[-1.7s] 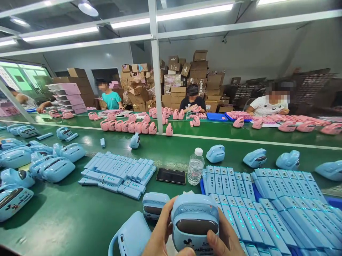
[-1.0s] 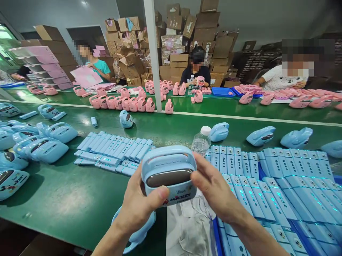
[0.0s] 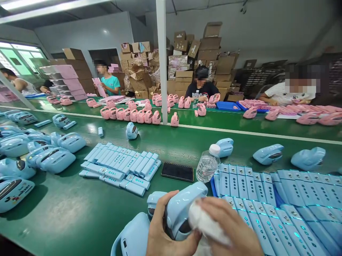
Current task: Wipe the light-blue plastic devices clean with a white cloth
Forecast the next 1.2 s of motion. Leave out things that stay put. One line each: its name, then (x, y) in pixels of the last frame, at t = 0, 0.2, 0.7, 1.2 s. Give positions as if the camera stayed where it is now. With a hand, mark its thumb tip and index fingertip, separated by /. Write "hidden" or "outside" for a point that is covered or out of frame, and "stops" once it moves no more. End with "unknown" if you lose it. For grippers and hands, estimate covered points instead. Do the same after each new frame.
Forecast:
light-blue Mickey speaker with handle: (185, 211) (183, 209) (189, 209) (194, 209)
white wiping cloth: (206, 224) (210, 225) (219, 211) (227, 212)
right hand: (204, 222)/(197, 210) (212, 220)/(204, 209) (216, 207)/(211, 196) (226, 203)/(215, 187)

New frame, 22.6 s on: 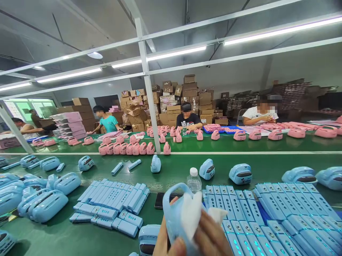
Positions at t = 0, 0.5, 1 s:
light-blue Mickey speaker with handle: (179, 217) (159, 186) (166, 164)
left hand: (175, 230)/(176, 202) (150, 179)/(156, 178) (168, 166)/(166, 164)

